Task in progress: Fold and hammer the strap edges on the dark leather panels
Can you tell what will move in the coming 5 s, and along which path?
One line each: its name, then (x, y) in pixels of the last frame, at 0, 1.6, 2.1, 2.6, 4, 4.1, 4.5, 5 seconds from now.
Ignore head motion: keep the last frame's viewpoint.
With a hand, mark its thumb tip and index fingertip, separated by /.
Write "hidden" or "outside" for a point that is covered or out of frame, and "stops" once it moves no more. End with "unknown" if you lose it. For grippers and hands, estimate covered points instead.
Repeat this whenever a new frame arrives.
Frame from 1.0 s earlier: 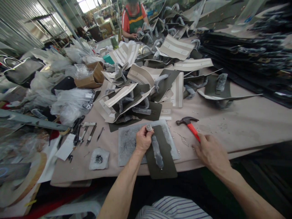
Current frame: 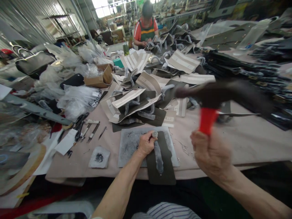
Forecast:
red-handled claw hammer: (209, 116) hidden (194, 145) stops
metal punch tool: (155, 135) (137, 139) (137, 138) (136, 138) (151, 132) (151, 132) (152, 132) (155, 132)
dark leather panel with handle: (160, 158) (177, 145) hidden hidden hidden hidden hidden hidden
dark leather panel with handle: (141, 108) (141, 108) (141, 108) (141, 108) (162, 158) stops
left hand: (155, 138)/(157, 136) (141, 139)/(140, 137) unknown
right hand: (192, 136)/(194, 143) (180, 136)/(163, 146) unknown

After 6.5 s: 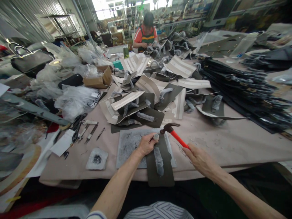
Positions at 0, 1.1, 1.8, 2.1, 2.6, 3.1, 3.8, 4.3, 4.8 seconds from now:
red-handled claw hammer: (181, 142) (186, 149) (186, 149) (186, 149) (196, 131) (199, 138) (192, 148) stops
metal punch tool: (156, 137) (147, 134) (155, 134) (156, 134) (160, 137) (160, 137) (159, 138) (145, 134) (143, 134)
dark leather panel with handle: (160, 161) (161, 160) (163, 161) (163, 161) (163, 161) (163, 161) (162, 163) (176, 134) hidden
left hand: (156, 140)/(159, 140) (152, 136)/(151, 134) (159, 136)/(158, 134) (159, 137)/(160, 135) (160, 140)/(163, 138) (160, 140)/(162, 139) (160, 141)/(162, 139) (150, 134)/(150, 135) unknown
right hand: (184, 149)/(188, 156) (158, 150)/(159, 144) (172, 153)/(173, 146) (189, 158)/(190, 157) (195, 146)/(198, 154) (204, 151)/(204, 157) (167, 156)/(165, 145) (185, 129)/(180, 132) (141, 127)/(141, 120)

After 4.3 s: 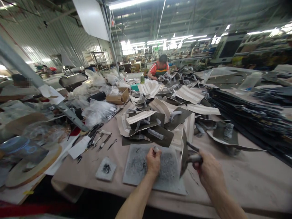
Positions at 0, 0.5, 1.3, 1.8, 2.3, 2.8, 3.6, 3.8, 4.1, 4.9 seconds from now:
red-handled claw hammer: (203, 172) (203, 172) (203, 172) (203, 172) (203, 172) (201, 169) (199, 157) (233, 154) (199, 168) (207, 179)
metal punch tool: (155, 150) (153, 150) (150, 149) (164, 150) (166, 151) (168, 154) (169, 157) (169, 156) (169, 156) (154, 136)
dark leather panel with handle: (158, 135) (158, 135) (170, 182) (169, 182) (171, 183) (172, 183) (172, 183) (172, 183) (172, 183) (168, 174)
right hand: (195, 150)/(190, 152) (152, 142)/(152, 135) (173, 177)/(172, 163) (173, 178)/(170, 172) (174, 177)/(170, 173) (194, 175)/(197, 171) (206, 168)/(215, 177) (214, 167)/(217, 175) (205, 180)/(210, 188) (179, 168)/(177, 166)

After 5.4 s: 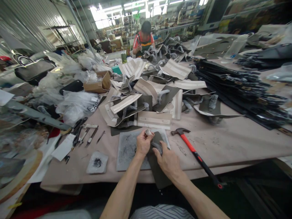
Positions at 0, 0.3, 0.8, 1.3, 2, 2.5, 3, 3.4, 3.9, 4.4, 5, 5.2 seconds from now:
red-handled claw hammer: (193, 150) (193, 150) (187, 141) (191, 149) (176, 132) (187, 141) (191, 148) stops
metal punch tool: (148, 133) (151, 132) (151, 132) (155, 133) (156, 136) (156, 136) (143, 132) (145, 132) (143, 133) (141, 134) (154, 132) (153, 133)
dark leather panel with handle: (154, 120) (154, 120) (154, 120) (154, 120) (154, 120) (154, 120) (154, 120) (154, 120) hidden hidden (163, 161) (165, 162)
left hand: (153, 134)/(152, 132) (156, 133)/(154, 131) (157, 133)/(154, 132) (157, 136)/(158, 136) (156, 138)/(159, 137) (158, 139)/(159, 138) (147, 132)/(146, 132) (147, 133)/(149, 133) unknown
right hand: (156, 149)/(160, 143) (155, 149)/(157, 146) (183, 147)/(187, 144) (186, 146)/(188, 150) (181, 134)/(185, 141) (184, 145)/(186, 142) (170, 142)/(167, 142) unknown

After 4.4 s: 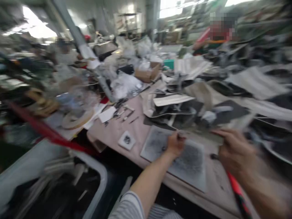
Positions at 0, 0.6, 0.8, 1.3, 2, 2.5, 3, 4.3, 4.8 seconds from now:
red-handled claw hammer: (235, 186) (235, 186) (235, 186) (235, 186) (238, 185) (251, 175) outside (251, 192) (251, 192)
metal punch tool: (181, 136) (198, 142) (196, 143) (194, 140) (197, 142) (199, 146) (199, 146) (192, 124) (190, 140)
left hand: (187, 138)/(189, 137) (204, 147)/(201, 145) (204, 147)/(202, 146) (200, 144)/(197, 141) (202, 147)/(200, 146) (198, 150)/(202, 150) (199, 150)/(202, 151) (202, 130)/(197, 127) (195, 145)/(194, 143)

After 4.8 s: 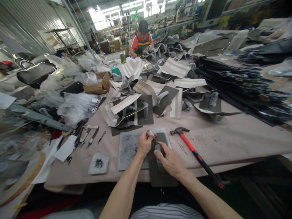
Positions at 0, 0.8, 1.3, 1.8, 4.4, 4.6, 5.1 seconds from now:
red-handled claw hammer: (192, 148) (190, 151) (174, 140) (178, 139) (149, 139) stops
metal punch tool: (150, 133) (152, 133) (156, 138) (156, 138) hidden (140, 138) (139, 137)
dark leather panel with handle: hidden hidden hidden hidden (123, 116) (123, 116) (130, 124)
left hand: (154, 135)/(153, 134) (156, 136)/(156, 135) (157, 139)/(159, 138) (157, 139)/(159, 138) (142, 139)/(144, 137) stops
right hand: (158, 149)/(159, 143) (186, 150)/(189, 153) (179, 142)/(186, 148) (180, 144)/(186, 150) (128, 128)/(125, 125) (137, 117)/(133, 111) (150, 125)/(150, 129)

